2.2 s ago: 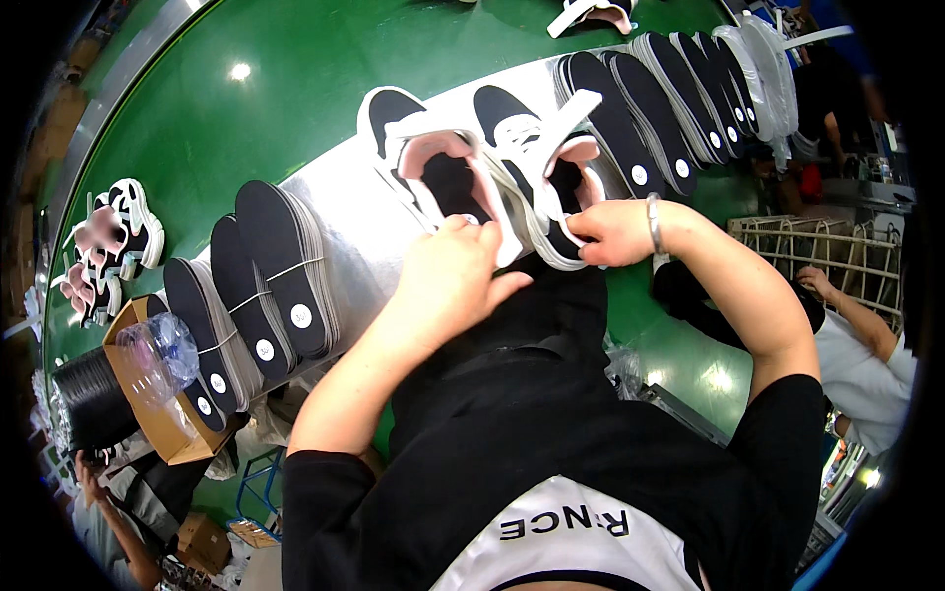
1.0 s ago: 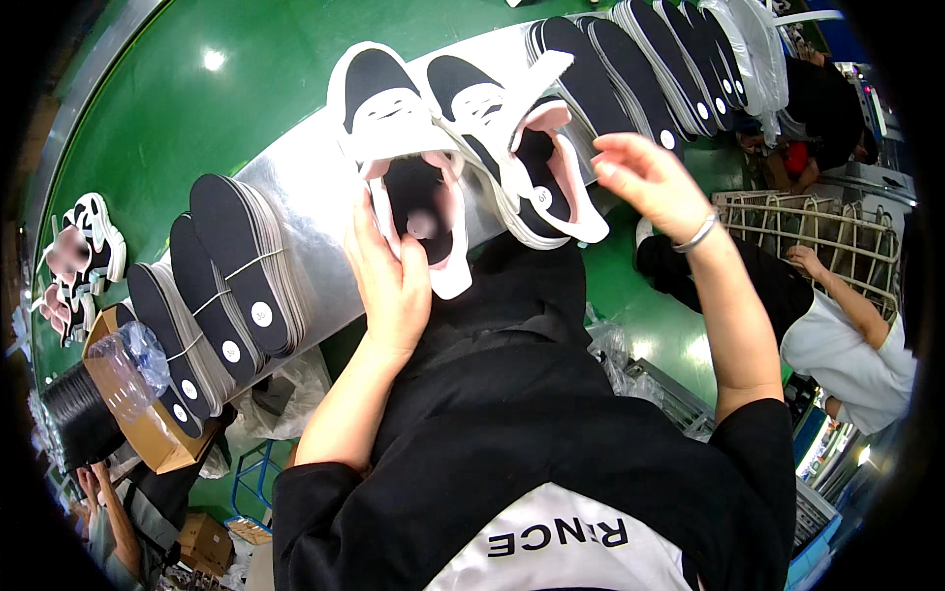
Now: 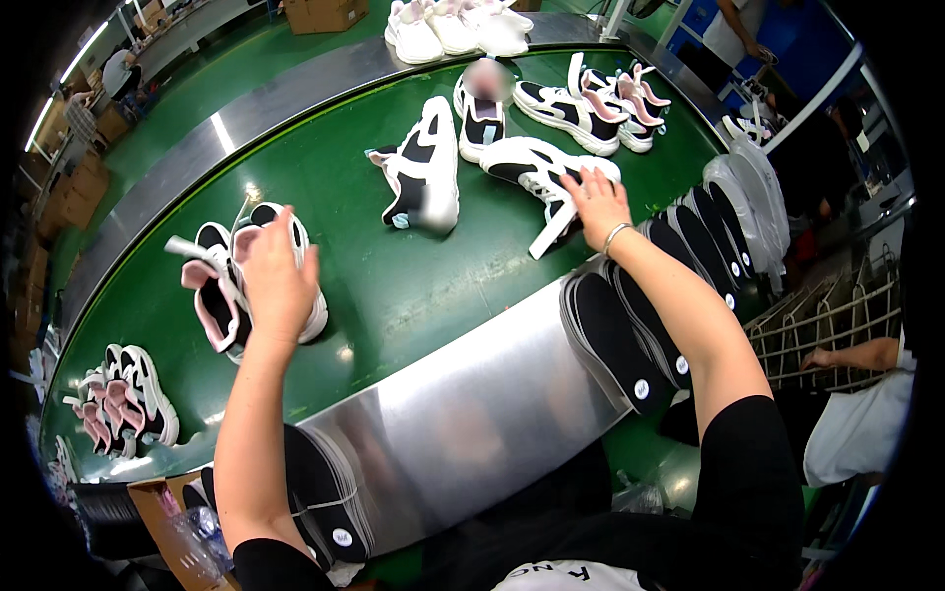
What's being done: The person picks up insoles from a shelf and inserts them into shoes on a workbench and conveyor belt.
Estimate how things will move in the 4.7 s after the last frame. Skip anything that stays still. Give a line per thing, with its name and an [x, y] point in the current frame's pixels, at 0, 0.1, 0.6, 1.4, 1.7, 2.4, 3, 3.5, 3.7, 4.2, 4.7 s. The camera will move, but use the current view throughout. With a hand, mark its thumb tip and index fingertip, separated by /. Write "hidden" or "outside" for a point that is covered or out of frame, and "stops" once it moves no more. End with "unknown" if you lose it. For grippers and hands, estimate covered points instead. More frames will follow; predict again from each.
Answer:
black and white sneaker with pink lining: [422, 165] [422, 165] [417, 172] [478, 367] [497, 413] [508, 401] [510, 400] [511, 409] [499, 399] [505, 399] [516, 402]
black and white sneaker with pink lining: [483, 111] [483, 111] [483, 111] [529, 336] [570, 344] stops
black and white sneaker with pink lining: [543, 177] [547, 175] [564, 160] [559, 187] stops
black insole with grey underside: hidden hidden hidden [659, 305] [659, 305] [655, 292] [624, 351] [571, 381] [598, 413] [540, 385] [569, 396]
left hand: [309, 250]/[285, 210] [359, 245]/[333, 205] [417, 230]/[393, 205] [526, 420]/[513, 405] [502, 446]/[478, 435] [496, 418]/[486, 424] [516, 417]/[500, 415] [502, 392]/[460, 362] [503, 368]/[490, 349] [519, 377]/[507, 365] [522, 382]/[506, 367]
right hand: [586, 217]/[568, 179] [593, 199]/[576, 167] [584, 115]/[589, 98] [583, 385]/[566, 371] [625, 352]/[633, 331] [627, 338]/[634, 320] [616, 381]/[613, 350] [592, 419]/[587, 398] [626, 441]/[633, 434] [563, 416]/[564, 407] [603, 427]/[609, 412]

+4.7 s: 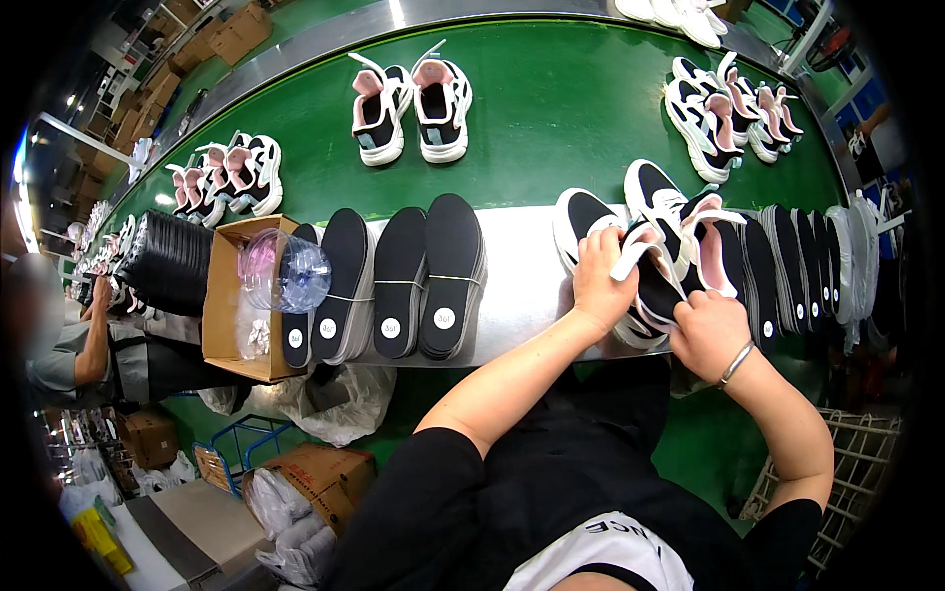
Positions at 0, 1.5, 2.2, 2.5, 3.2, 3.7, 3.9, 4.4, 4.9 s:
black and white sneaker with pink lining: [442, 109] [442, 109] [471, 132] [530, 136] [470, 120] [416, 124] stops
black and white sneaker with pink lining: [617, 266] [632, 272] [633, 265] [665, 226] stops
black insole with grey underside: [659, 293] [659, 299] [663, 323] [675, 297] stops
black insole with grey underside: hidden hidden hidden hidden hidden hidden hidden [759, 261] [786, 266]
left hand: [627, 255]/[621, 235] [576, 211]/[585, 190] [468, 88]/[461, 86] [533, 94]/[532, 104] [460, 74]/[466, 76] [605, 238]/[604, 233] [540, 237]/[544, 236] [214, 277]/[210, 271] [343, 219]/[325, 191]
right hand: [675, 334]/[686, 323] [657, 347]/[653, 337] [681, 359]/[677, 346] [582, 133]/[581, 128] [596, 122]/[597, 121] [622, 234]/[612, 225] [723, 246]/[718, 220] [757, 292]/[774, 281] [788, 264]/[784, 271]

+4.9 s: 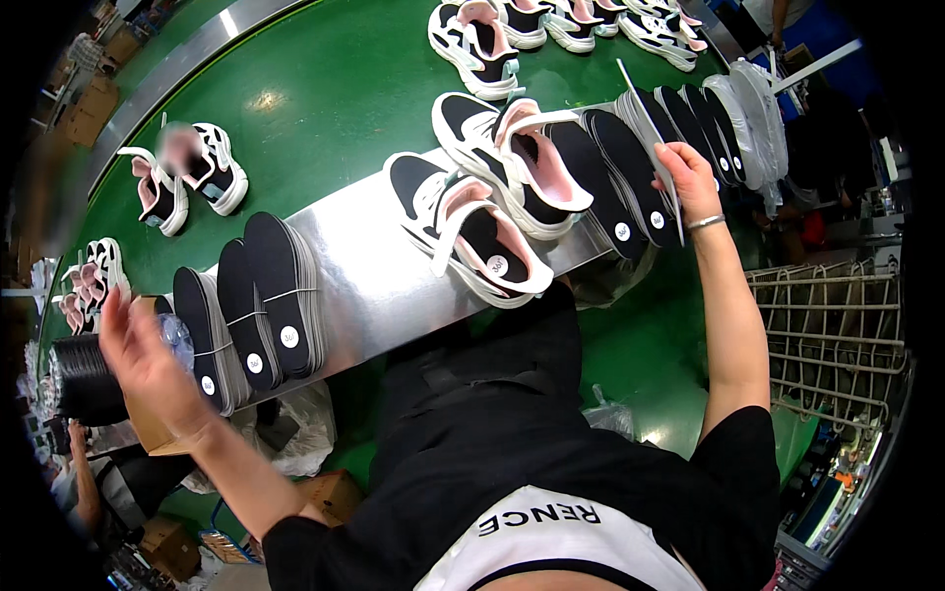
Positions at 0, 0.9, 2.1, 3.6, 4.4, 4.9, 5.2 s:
black and white sneaker with pink lining: [465, 229] [332, 197] [371, 214] [371, 214] [320, 232] [213, 160] [192, 150]
black and white sneaker with pink lining: [509, 163] [509, 163] [512, 209] [517, 218] [432, 234] [286, 143] [244, 131]
black insole with grey underside: [489, 245] [489, 245] [489, 245] [489, 245] [296, 262] [199, 174] [175, 150]
black insole with grey underside: [653, 151] [645, 194] [545, 214] [543, 236] [422, 232] [270, 159] [230, 130]
left hand: [144, 307]/[125, 289] [434, 166]/[414, 113] [514, 182]/[496, 169] [501, 203]/[493, 199] [381, 259]/[317, 222] [238, 174]/[203, 135] [291, 206]/[251, 180]
right hand: [654, 149]/[653, 157] [664, 200]/[650, 213] [563, 246]/[565, 244] [579, 244]/[567, 230] [449, 293]/[450, 270] [381, 264]/[368, 232] [393, 135]/[383, 91]

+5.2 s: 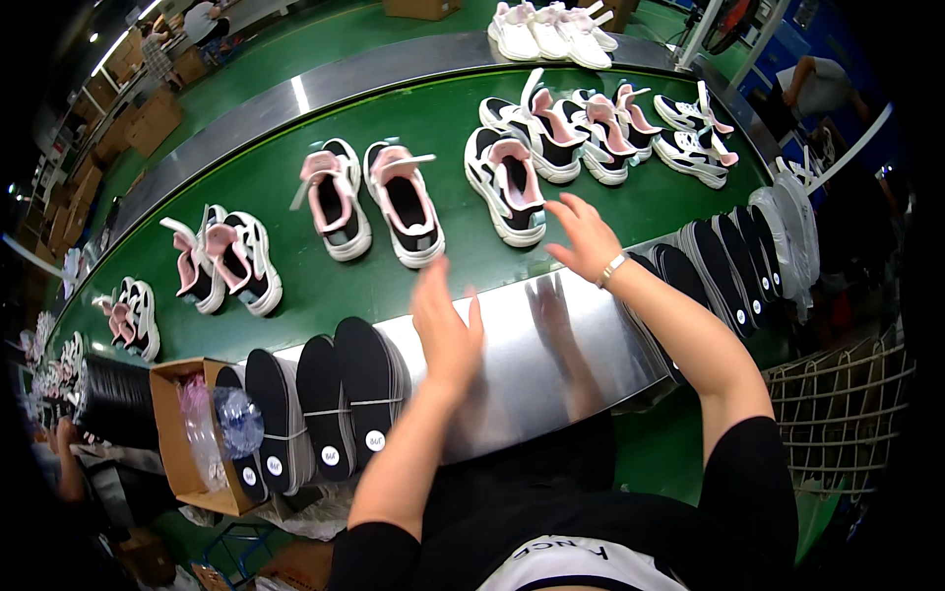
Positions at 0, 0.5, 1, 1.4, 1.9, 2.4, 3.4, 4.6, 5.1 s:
black and white sneaker with pink lining: [506, 185] [496, 156] [531, 302] [533, 343] [531, 347] [533, 348] [545, 345] [557, 353] [518, 316]
black and white sneaker with pink lining: [534, 133] [525, 126] [592, 270] [604, 328] stops
black insole with grey underside: [650, 288] [650, 288] [650, 288] [656, 299] [669, 307] [557, 345] [565, 337] [572, 381] [517, 335]
black insole with grey underside: hidden hidden hidden hidden hidden hidden [700, 305] [700, 305] [701, 285]
left hand: [466, 297]/[433, 263] [505, 388]/[492, 362] [533, 331]/[494, 300] [524, 300]/[516, 291] [522, 332]/[514, 302] [537, 343]/[535, 316] [552, 353]/[547, 320] [542, 374]/[541, 344] [613, 336]/[607, 293]
right hand: [551, 250]/[548, 210] [539, 190]/[537, 169] [583, 351]/[586, 330] [653, 319]/[663, 301] [684, 329]/[688, 323] [572, 381]/[577, 365] [578, 383]/[548, 358] [660, 351]/[664, 331] [694, 301]/[707, 286]

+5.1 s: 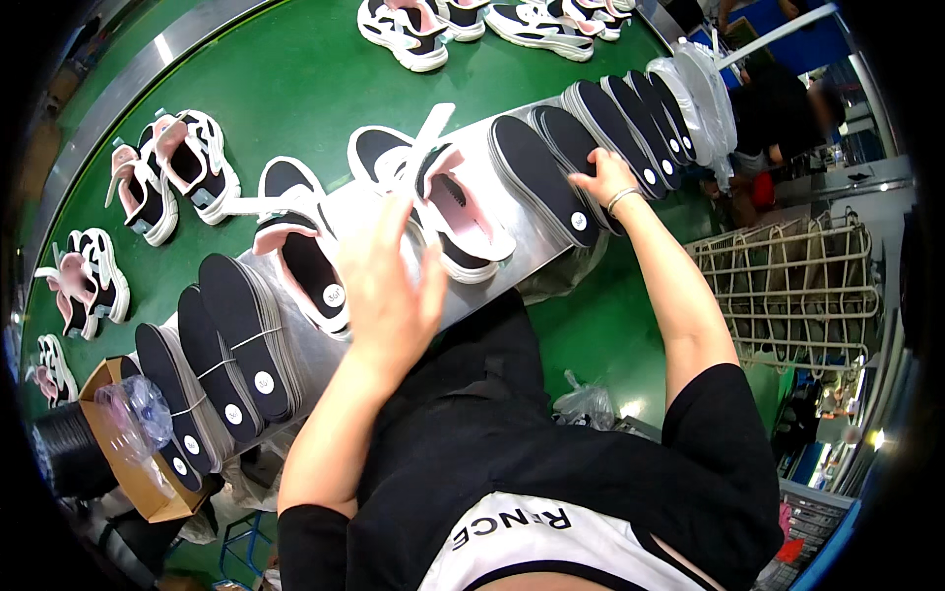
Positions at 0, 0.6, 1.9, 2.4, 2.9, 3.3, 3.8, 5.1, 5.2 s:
black and white sneaker with pink lining: [306, 244] [306, 244] [306, 244] [306, 244] [306, 244] [329, 198] [243, 91] hidden hidden
black and white sneaker with pink lining: [436, 199] [455, 235] [450, 226] [458, 223] [469, 229] [443, 222] [317, 95] hidden hidden
black and white sneaker with pink lining: [402, 33] [402, 33] [402, 33] [402, 33] [402, 33] [402, 33] [402, 33] [415, 164] [437, 187]
black and white sneaker with pink lining: [455, 18] [455, 18] [455, 18] [455, 18] [455, 18] [455, 18] [455, 18] [470, 163] [481, 163]
black insole with grey underside: [314, 275] [314, 275] [314, 275] [314, 275] [314, 275] [329, 223] [242, 98] hidden hidden
black insole with grey underside: [576, 155] [539, 273] [479, 210] [491, 219] [499, 237] [460, 230] [312, 91] hidden hidden
left hand: [425, 241]/[389, 189] [459, 196]/[436, 187] [446, 201]/[439, 197] [457, 201]/[442, 194] [448, 234]/[437, 219] [417, 240]/[355, 192] [295, 103]/[268, 61] [466, 237]/[458, 202] [465, 266]/[464, 221]
right hand: [574, 175]/[591, 156] [526, 259]/[541, 265] [508, 249]/[501, 244] [543, 264]/[531, 251] [546, 206]/[539, 189] [486, 261]/[482, 247] [496, 227]/[496, 209] [498, 214]/[500, 183] [497, 212]/[498, 181]

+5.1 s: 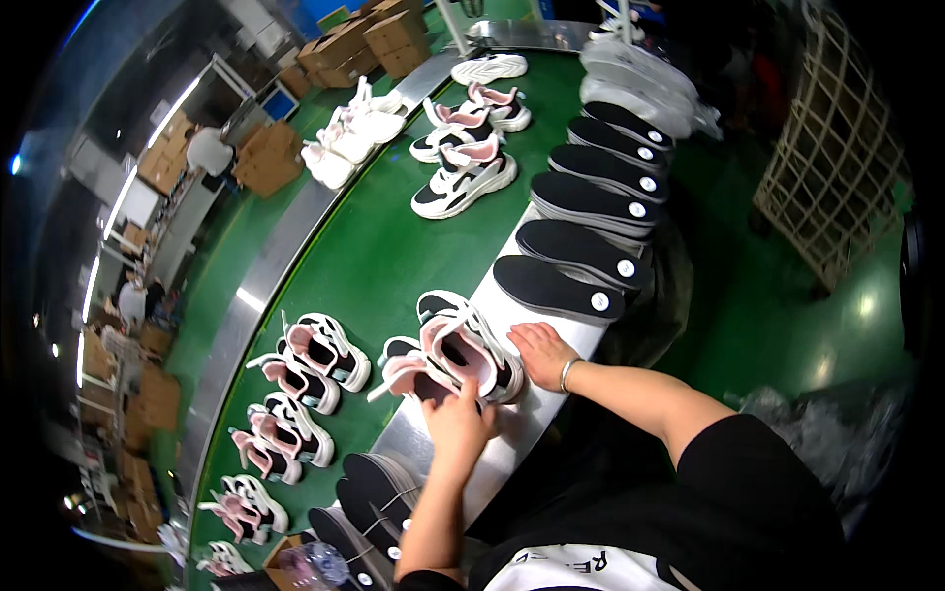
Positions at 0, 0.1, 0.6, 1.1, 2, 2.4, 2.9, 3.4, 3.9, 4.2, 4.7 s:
black and white sneaker with pink lining: [421, 381] [443, 389] [451, 384] [451, 384] [451, 384] [451, 384] [466, 378] [467, 386] [463, 382] hidden hidden
left hand: [489, 408]/[470, 386] [499, 431]/[476, 404] [501, 578]/[499, 579] [495, 568]/[496, 570] [506, 520]/[507, 523] [424, 421]/[418, 422] [482, 406]/[456, 402] [482, 415]/[454, 414] [495, 347]/[469, 348] [567, 297]/[549, 286] [633, 359]/[625, 348]
right hand: [525, 359]/[511, 334] [523, 358]/[509, 333] [525, 351]/[512, 331] [550, 356]/[532, 335] [576, 370]/[565, 360] [649, 279]/[641, 273] [645, 153]/[645, 143] [639, 167]/[635, 146] [658, 170]/[663, 170] [701, 414]/[701, 428] [702, 528]/[696, 541]

